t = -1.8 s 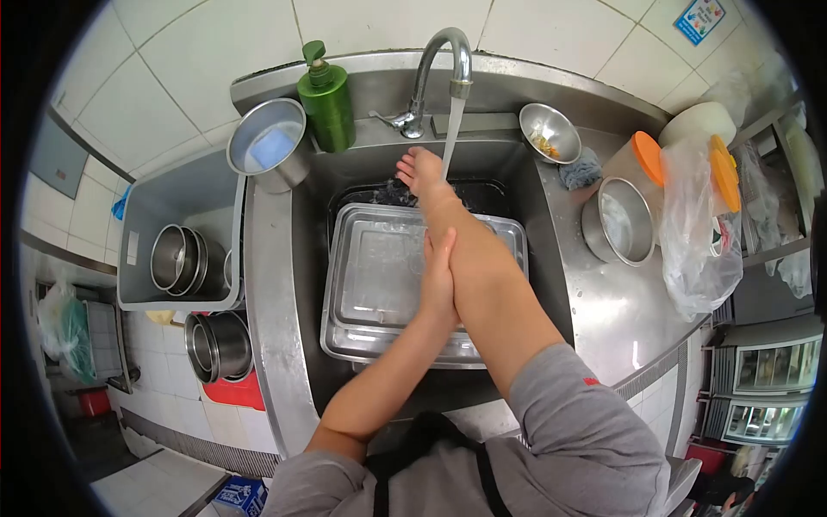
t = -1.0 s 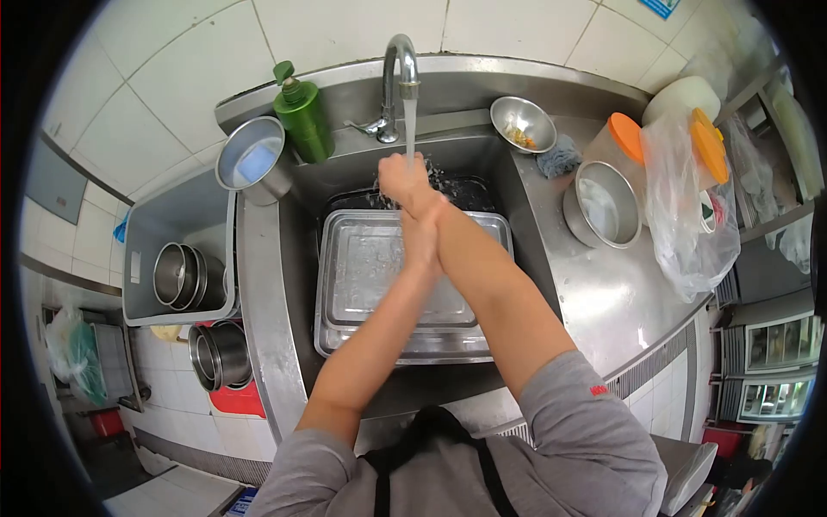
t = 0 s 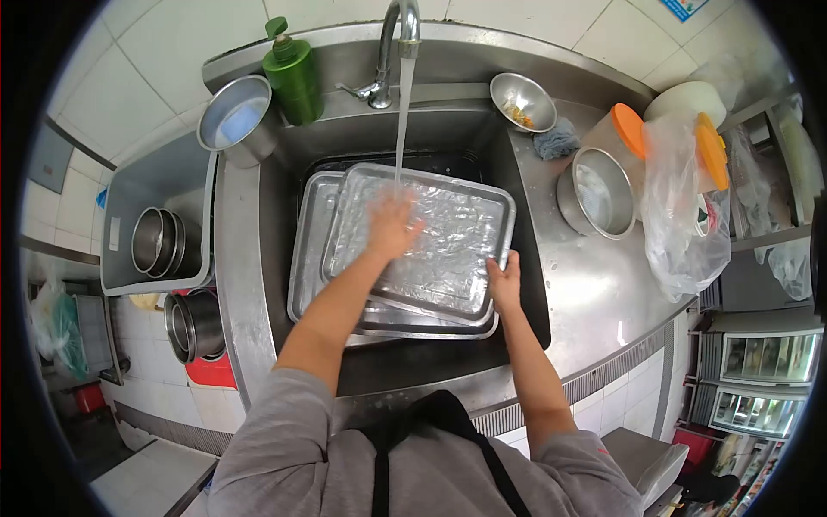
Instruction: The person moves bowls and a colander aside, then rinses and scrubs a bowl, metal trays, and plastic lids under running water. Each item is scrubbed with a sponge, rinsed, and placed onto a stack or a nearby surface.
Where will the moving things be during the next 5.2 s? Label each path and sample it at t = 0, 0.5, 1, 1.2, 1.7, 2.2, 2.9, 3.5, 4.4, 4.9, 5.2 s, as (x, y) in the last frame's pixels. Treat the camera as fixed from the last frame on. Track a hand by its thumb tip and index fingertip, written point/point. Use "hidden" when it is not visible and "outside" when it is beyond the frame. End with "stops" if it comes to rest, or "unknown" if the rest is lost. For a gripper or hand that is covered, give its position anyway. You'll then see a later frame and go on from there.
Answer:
small metal tray: (420, 242) (381, 202) (364, 218) (375, 227) (387, 178) (472, 205) (583, 333) (600, 304) stops
large metal tray: (388, 265) (388, 265) (388, 265) (388, 265) (388, 265) (388, 265) (388, 265) (385, 255) (340, 213) (392, 238) (398, 212)
left hand: (423, 221)/(413, 188) (400, 304)/(414, 272) (376, 105)/(327, 105) (450, 113)/(424, 99) (461, 206)/(466, 159) (389, 177)/(376, 154) (411, 222)/(402, 195) (359, 316)/(378, 300) (300, 211)/(299, 175) (457, 163)/(462, 119) (456, 120)/(445, 82)
right hand: (489, 256)/(494, 252) (461, 224)/(470, 210) (445, 211)/(429, 227) (438, 198)/(432, 221) (478, 199)/(448, 200) (523, 212)/(519, 214) (612, 377)/(614, 375) (478, 294)/(471, 272) (437, 214)/(481, 224) (492, 184)/(489, 208) (505, 226)/(479, 236)

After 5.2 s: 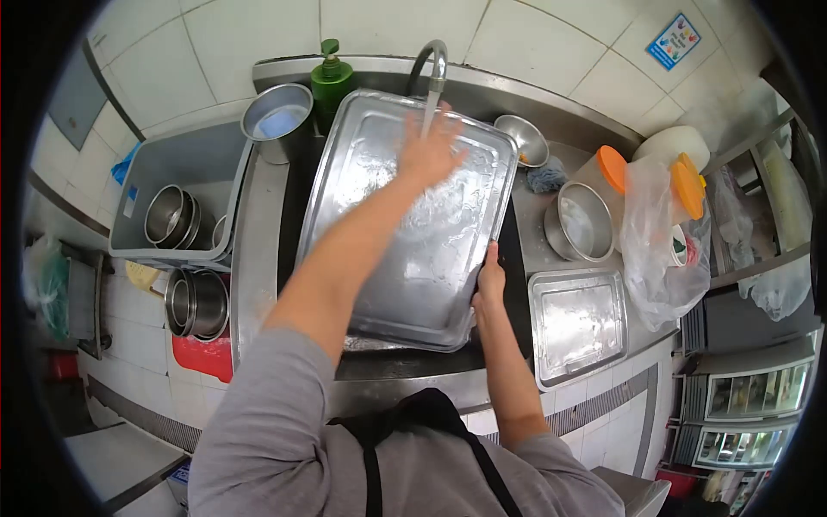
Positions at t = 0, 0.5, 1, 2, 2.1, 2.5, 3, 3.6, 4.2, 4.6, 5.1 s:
small metal tray: (578, 326) (578, 326) (578, 326) (578, 326) (578, 326) (580, 322) (602, 302) (100, 230) (180, 201) (186, 196) (186, 196)
large metal tray: (407, 220) (394, 211) (303, 234) (148, 227) (151, 224) (159, 193) (182, 202) stops
blue-gray sponge: (578, 224) (578, 224) (578, 224) (578, 224) (578, 224) (578, 224) (578, 224) (578, 224) (578, 224) (570, 212) (505, 208)
left hand: (464, 147)/(459, 116) (299, 264)/(276, 230) (289, 350)/(270, 329) (135, 283)/(131, 288) (137, 282)/(133, 286) (129, 260)/(125, 263) (158, 269)/(156, 267) (68, 306)/(85, 287) (140, 247)/(141, 245) (169, 206)/(156, 196) (448, 128)/(451, 142)
right hand: (496, 239)/(474, 249) (475, 249)/(449, 250) (366, 271)/(341, 264) (417, 317)/(422, 320) (449, 323)/(453, 326) (532, 327)/(543, 319) (594, 344)/(609, 323) (119, 291)/(98, 262) (457, 215)/(457, 216) (570, 222)/(575, 207) (511, 214)/(514, 195)

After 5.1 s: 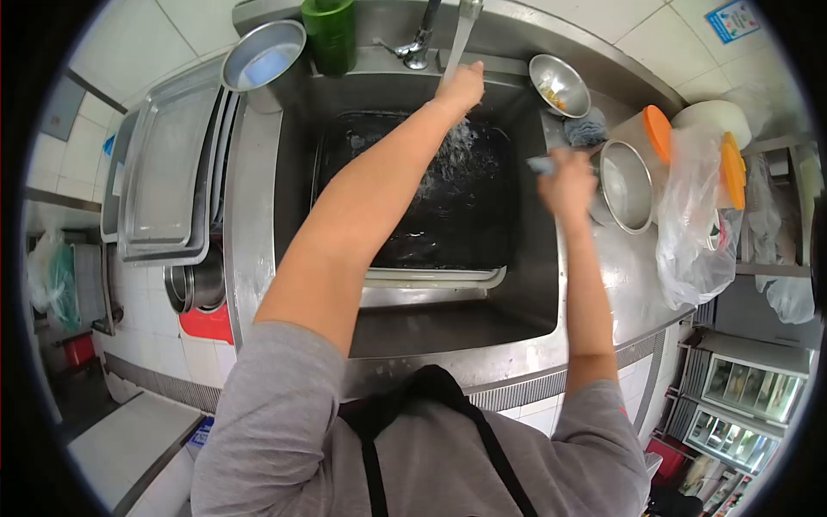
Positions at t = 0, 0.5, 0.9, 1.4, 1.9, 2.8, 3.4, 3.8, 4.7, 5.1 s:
black plastic tray: (420, 194) (420, 194) (420, 194) (413, 192) (411, 201) (391, 198) (402, 208) (313, 206) (490, 300) (582, 313)
blue-gray sponge: (543, 165) (407, 187) (475, 201) (352, 125) (441, 215) (465, 133) (371, 249) (340, 222) (610, 318) (661, 288)
left hand: (478, 65)/(482, 82) (376, 52)/(385, 65) (392, 52)/(384, 41) (318, 217)/(309, 211) (320, 225)/(311, 228) (308, 229)/(303, 242) (316, 242)/(304, 239) (256, 319)/(228, 283) (389, 344)/(383, 310) (526, 329)/(516, 316)
right hand: (550, 173)/(555, 151) (401, 198)/(406, 166) (464, 217)/(460, 200) (348, 143)/(353, 116) (439, 233)/(434, 209) (452, 134)/(459, 125) (372, 277)/(365, 253) (353, 224)/(362, 218) (603, 312)/(617, 307) (657, 282)/(668, 278)

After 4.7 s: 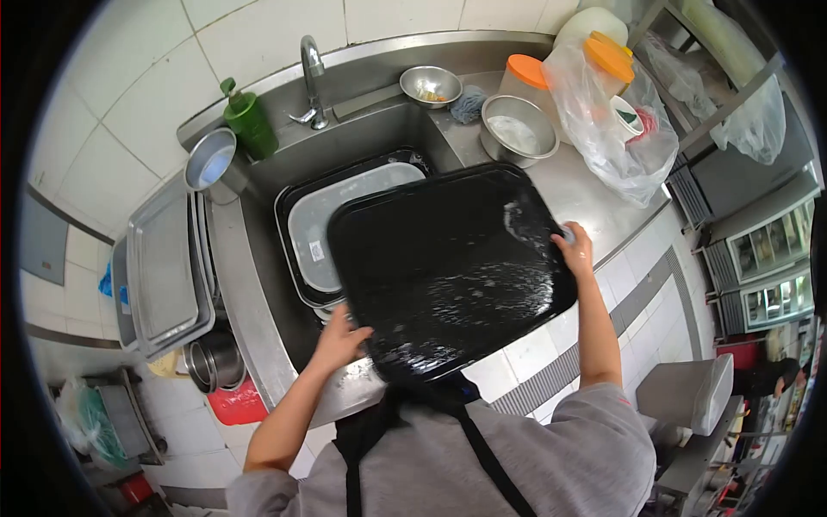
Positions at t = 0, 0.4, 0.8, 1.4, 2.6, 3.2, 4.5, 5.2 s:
black plastic tray: (452, 271) (543, 247) (548, 227) stops
blue-gray sponge: (567, 235) (595, 184) (509, 111) (377, 194) (305, 217) (325, 270) (440, 237) (353, 279)
left hand: (369, 327)/(357, 304) (489, 277)/(479, 273) (293, 237)/(290, 225) (295, 220)/(292, 221) (285, 219)/(300, 221) (291, 214)/(300, 214) (300, 215)/(305, 223) (303, 213)/(306, 223)
right hand: (555, 233)/(566, 221) (587, 181)/(594, 171) (500, 123)/(499, 112) (364, 198)/(367, 185) (302, 225)/(297, 213) (332, 278)/(322, 275) (438, 246)/(444, 243) (359, 288)/(345, 280)

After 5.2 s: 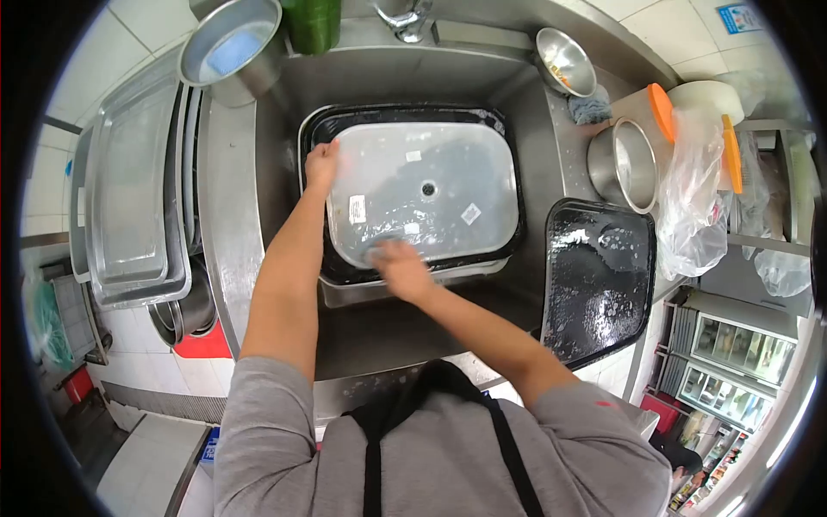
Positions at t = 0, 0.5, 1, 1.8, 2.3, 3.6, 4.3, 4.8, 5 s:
blue-gray sponge: (382, 252) (497, 156) hidden hidden hidden hidden (509, 225) stops
translucent white plastic lid: (424, 191) (405, 123) (304, 177) (463, 207) (423, 142) (424, 188) (421, 169) (433, 166) (500, 173)
chrome faucet handle: (394, 19) (393, 24) (391, 29) hidden hidden (418, 26) stops
left hand: (337, 138)/(336, 150) outside (214, 78)/(213, 84) (511, 80)/(469, 40) (533, 142)/(543, 93) (329, 202)/(330, 206) (396, 153)/(375, 116) (517, 203)/(529, 162) (473, 299)/(505, 267)
right hand: (387, 266)/(372, 251) (491, 160)/(489, 153) (358, 58)/(359, 47) (564, 192)/(534, 195) (557, 144)/(521, 138) outside/(430, 5) (499, 193)/(476, 188) (522, 194)/(495, 186) (576, 172)/(553, 167)

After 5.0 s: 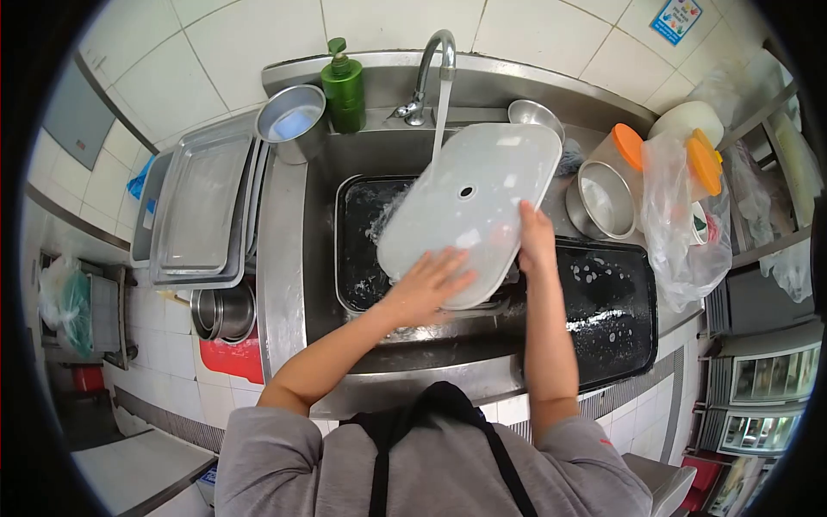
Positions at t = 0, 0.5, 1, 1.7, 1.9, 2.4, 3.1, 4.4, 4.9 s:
translucent white plastic lid: (468, 207) (390, 211) (442, 212) (392, 179) (333, 217) (185, 341) hidden hidden hidden
left hand: (451, 301)/(473, 273) (342, 145)/(326, 153) (479, 120)/(457, 110) (354, 275)/(369, 268) (384, 300)/(375, 286) (239, 432)/(222, 411) outside outside outside
right hand: (523, 197)/(510, 200) (420, 89)/(421, 96) (528, 159)/(512, 172) (506, 191)/(485, 179) (436, 243)/(411, 232) (313, 332)/(311, 303) unknown

